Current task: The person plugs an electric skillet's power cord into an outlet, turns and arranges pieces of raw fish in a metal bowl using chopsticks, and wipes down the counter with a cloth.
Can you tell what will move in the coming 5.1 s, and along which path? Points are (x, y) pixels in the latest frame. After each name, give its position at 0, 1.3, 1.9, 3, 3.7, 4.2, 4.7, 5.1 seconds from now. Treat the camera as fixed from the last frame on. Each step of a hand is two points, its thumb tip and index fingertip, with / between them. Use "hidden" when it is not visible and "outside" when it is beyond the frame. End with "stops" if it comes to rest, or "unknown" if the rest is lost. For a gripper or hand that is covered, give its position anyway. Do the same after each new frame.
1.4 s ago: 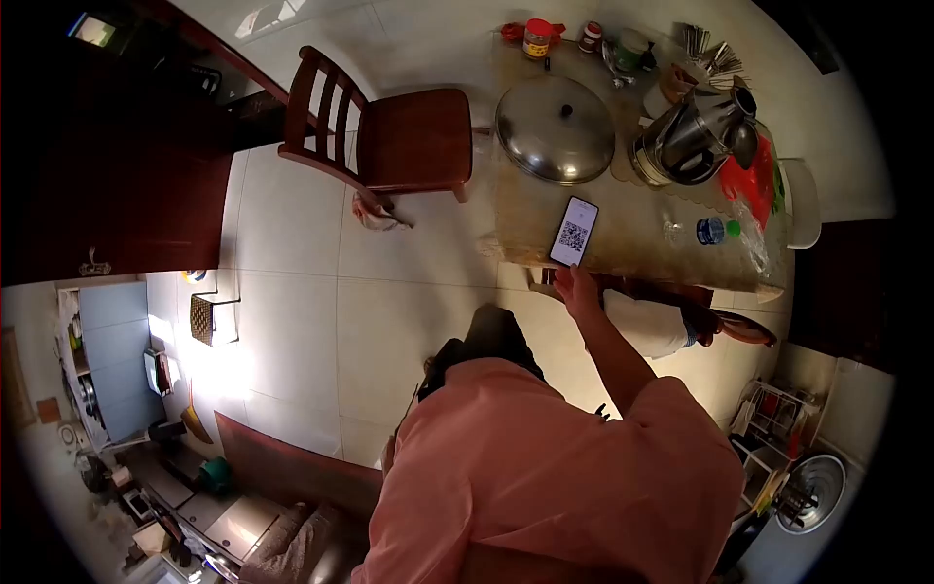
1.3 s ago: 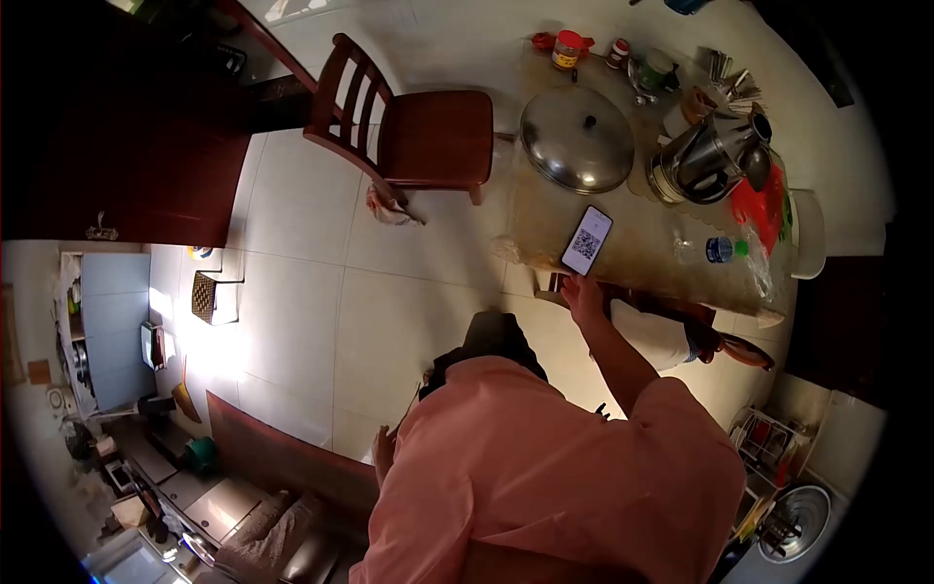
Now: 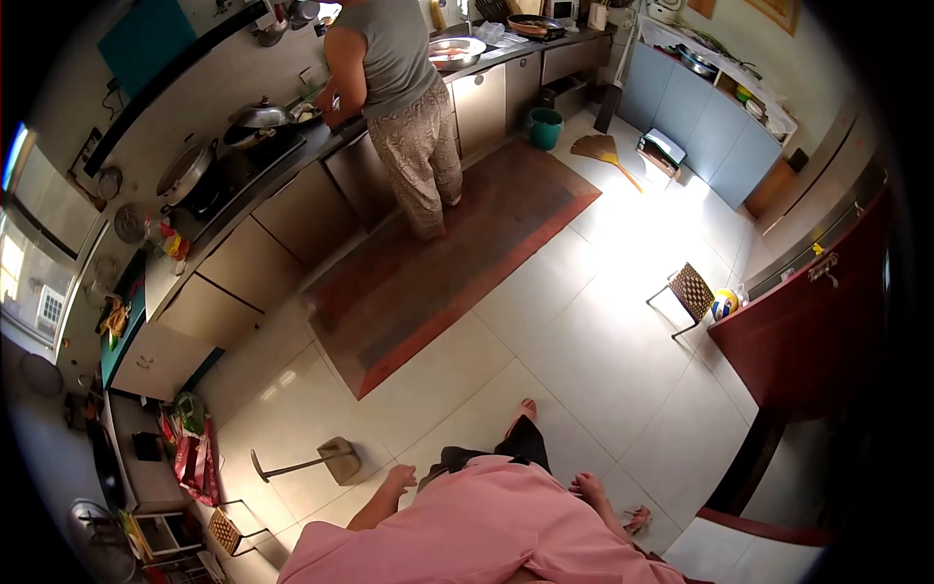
left hand: (416, 470)/(415, 474) (484, 180)/(484, 186) (508, 175)/(508, 183) (573, 120)/(575, 123) (554, 76)/(552, 81) (559, 99)/(557, 104) (566, 92)/(566, 95) (577, 81)/(577, 85)
right hand: (577, 476)/(575, 474) (617, 244)/(616, 249) (605, 127)/(605, 131) (628, 94)/(628, 98) (624, 91)/(624, 95) (611, 80)/(611, 83) (599, 70)/(598, 73) (613, 68)/(613, 70)

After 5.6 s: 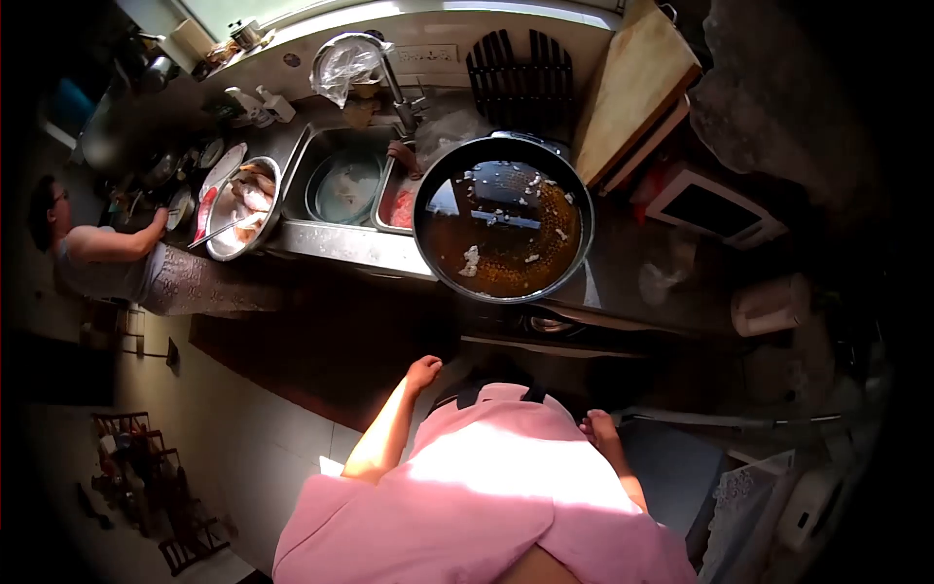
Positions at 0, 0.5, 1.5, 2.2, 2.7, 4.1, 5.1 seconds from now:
black electric skillet: (504, 219) (504, 219) (504, 219) (504, 219) (504, 219) (504, 222) (477, 241)
left hand: (440, 363)/(441, 363) (447, 322)/(452, 321) (507, 313)/(505, 316) (541, 308)/(537, 311) (538, 313)/(533, 317) (455, 305)/(469, 302) (394, 296)/(406, 298)
right hand: (590, 417)/(587, 416) (588, 396)/(586, 397) (649, 293)/(661, 284) (723, 339)/(732, 340) (741, 321)/(753, 316) (590, 257)/(587, 253) (563, 192)/(562, 192)

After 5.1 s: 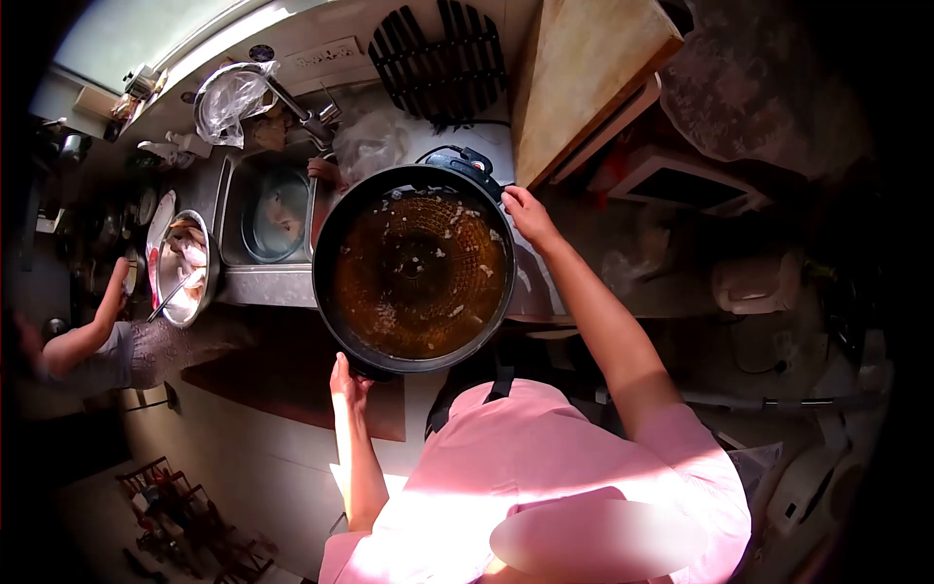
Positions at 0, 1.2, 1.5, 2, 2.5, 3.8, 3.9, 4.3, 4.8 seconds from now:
black electric skillet: (414, 269) (395, 285) (394, 287) (393, 288) (393, 287) (426, 262) (425, 262) (425, 249) (432, 244)
black power cord with plug: hidden (468, 121) (470, 119) (468, 123) (488, 112) (635, 290) (635, 311) (708, 278) (668, 302)
black slatted round rack: (436, 63) (436, 63) (436, 63) (436, 63) (435, 67) (442, 125) stops
left hand: (338, 352)/(353, 347) (296, 320)/(310, 320) (296, 319)/(311, 321) (296, 322)/(311, 323) (296, 318)/(311, 319) (321, 272)/(339, 277) (320, 271)/(337, 276) (322, 246)/(339, 255) (329, 232)/(346, 244)
right hand: (503, 196)/(504, 193) (487, 170)/(491, 158) (493, 134)/(497, 120) (490, 131)/(490, 124) (476, 108)/(487, 108) (654, 275)/(644, 276) (660, 289)/(649, 291) (723, 308)/(714, 298) (689, 320)/(681, 313)

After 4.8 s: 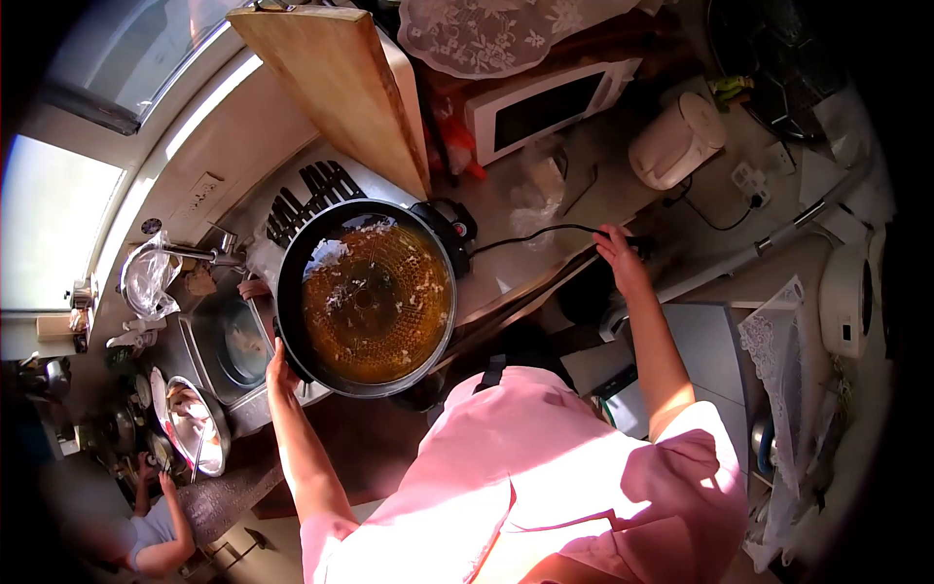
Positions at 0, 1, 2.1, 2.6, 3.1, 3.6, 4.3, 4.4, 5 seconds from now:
black electric skillet: (366, 298) (365, 291) (381, 277) (373, 288) (374, 285) (376, 282) (371, 291) stops
black power cord with plug: (575, 226) (532, 151) (554, 141) (545, 153) (548, 156) (554, 154) (544, 159) (543, 154) (559, 166)
left hand: (277, 338)/(297, 339) (352, 361)/(346, 356) (462, 264)/(472, 254) (454, 275)/(467, 264) (512, 239)/(504, 234) (459, 255)/(449, 225) (460, 272)/(448, 242) (462, 278)/(450, 246) (459, 298)/(447, 254)
right hand: (615, 227)/(605, 225) (589, 146)/(576, 143) (592, 148)/(578, 148) (585, 154)/(571, 154) (585, 158)/(573, 157) (585, 162)/(573, 160) (582, 160)/(572, 158) stops

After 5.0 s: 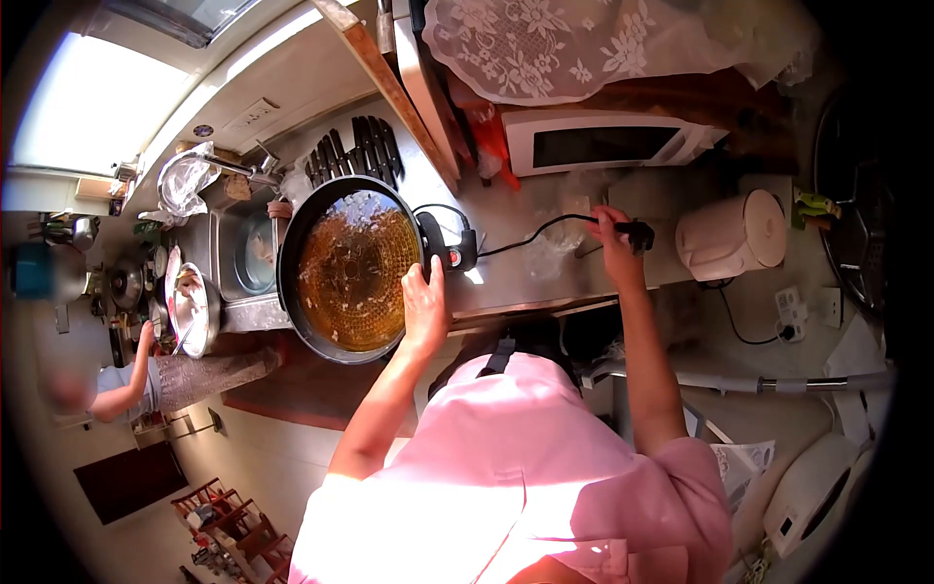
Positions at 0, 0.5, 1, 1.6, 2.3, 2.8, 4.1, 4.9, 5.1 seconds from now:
black power cord with plug: (572, 218) (637, 231) (678, 205) (674, 248) (675, 277) (612, 350) (720, 366) (739, 342) (735, 337)
left hand: (432, 300)/(433, 258) (430, 294)/(432, 254) (437, 293)/(440, 256) (443, 282)/(445, 247) (450, 271)/(447, 239) (456, 286)/(452, 260) (777, 292)/(775, 281) (793, 295)/(786, 294) (790, 303)/(784, 304)
right hand: (603, 215)/(597, 210) (736, 246)/(730, 236) (836, 316)/(835, 279) (845, 364)/(841, 328) (824, 365)/(810, 345) (743, 390)/(721, 378) (748, 365)/(741, 364) (773, 335)/(764, 334) (771, 334)/(761, 332)

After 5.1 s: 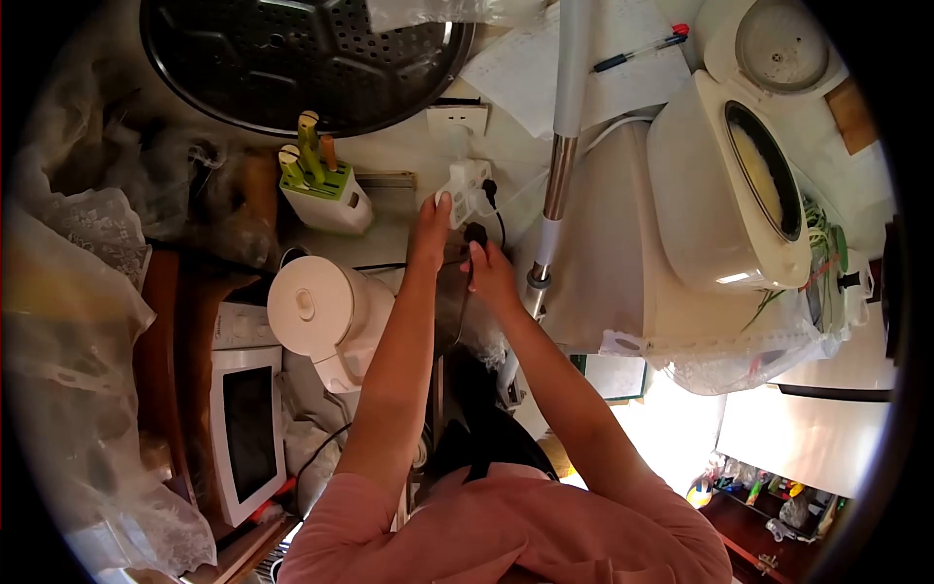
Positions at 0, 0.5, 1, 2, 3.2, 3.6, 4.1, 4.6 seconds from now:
black power cord with plug: (463, 314) (461, 303) (459, 301) (446, 295) (450, 291) (447, 286) (383, 375) (383, 375)
white power strip: (466, 191) (456, 198) (454, 198) (453, 195) (444, 200) (444, 199) (459, 184) (459, 184)
left hand: (443, 196)/(448, 195) (436, 197)/(440, 203) (436, 190)/(438, 201) (457, 217)/(415, 179) (452, 215)/(410, 176) (454, 216)/(411, 181) (451, 401)/(446, 386) (383, 522)/(379, 538)
right hand: (473, 245)/(471, 256) (459, 240)/(466, 241) (452, 230)/(462, 236) (454, 249)/(452, 237) (438, 193)/(426, 181) (439, 192)/(432, 180) (415, 226)/(413, 210) (352, 399)/(353, 371)

